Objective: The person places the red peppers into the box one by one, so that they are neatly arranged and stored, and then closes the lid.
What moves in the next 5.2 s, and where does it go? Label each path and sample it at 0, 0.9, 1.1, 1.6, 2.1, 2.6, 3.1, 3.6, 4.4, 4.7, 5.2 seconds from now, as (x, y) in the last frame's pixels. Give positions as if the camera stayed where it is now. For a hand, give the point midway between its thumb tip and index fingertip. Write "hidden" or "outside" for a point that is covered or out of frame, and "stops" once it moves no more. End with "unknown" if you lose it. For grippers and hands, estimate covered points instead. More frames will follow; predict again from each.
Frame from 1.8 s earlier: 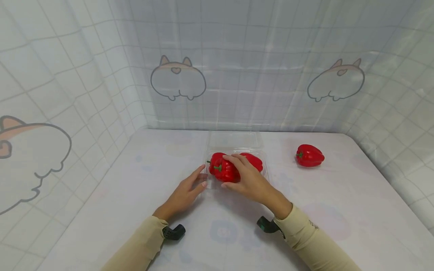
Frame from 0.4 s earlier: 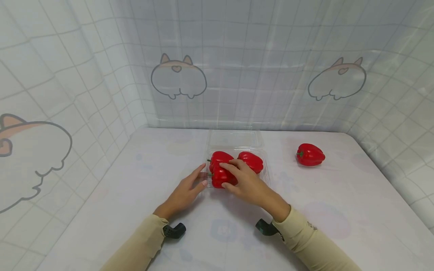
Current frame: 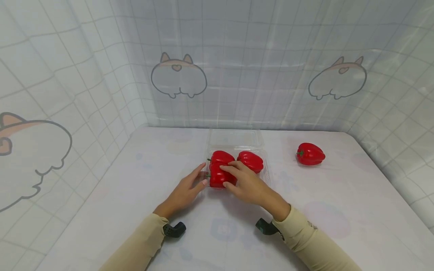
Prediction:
right hand: (216, 178) (216, 179) (216, 179) (217, 178) (218, 178) (227, 170) (268, 146) (304, 140) (309, 148) stops

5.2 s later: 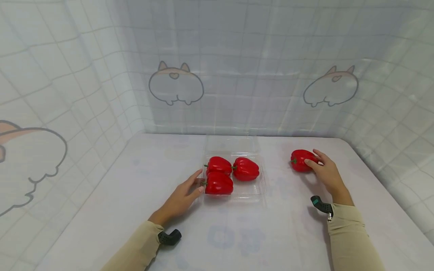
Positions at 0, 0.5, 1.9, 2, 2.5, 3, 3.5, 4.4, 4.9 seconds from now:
red bell pepper: (304, 160) (305, 161) (297, 155) (295, 155) (288, 156) (284, 155) (278, 157) (270, 157) (265, 160)
right hand: (306, 154) (306, 155) (300, 153) (297, 153) (288, 152) (282, 152) (275, 152) (267, 154) (262, 157)

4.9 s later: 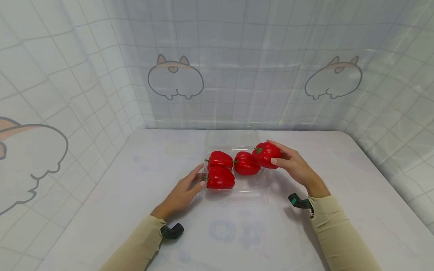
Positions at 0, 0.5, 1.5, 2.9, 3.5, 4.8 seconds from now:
red bell pepper: (267, 155) (264, 156) (252, 172) (250, 176) stops
right hand: (264, 151) (262, 152) (245, 170) (241, 174) (241, 182) (245, 179)

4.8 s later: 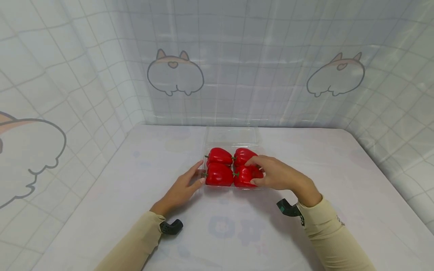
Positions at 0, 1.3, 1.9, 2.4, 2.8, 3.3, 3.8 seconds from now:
right hand: (244, 177) (243, 174) (240, 174) (240, 173) (241, 171) (249, 156) (262, 143)

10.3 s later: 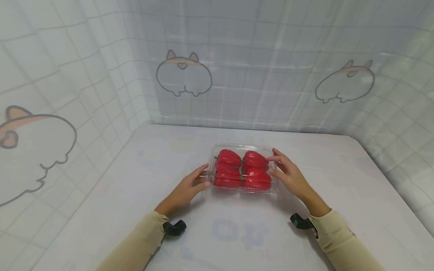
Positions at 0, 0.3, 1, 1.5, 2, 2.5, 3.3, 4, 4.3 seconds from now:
right hand: (263, 166) (263, 166) (269, 161) (273, 170) (271, 179) stops

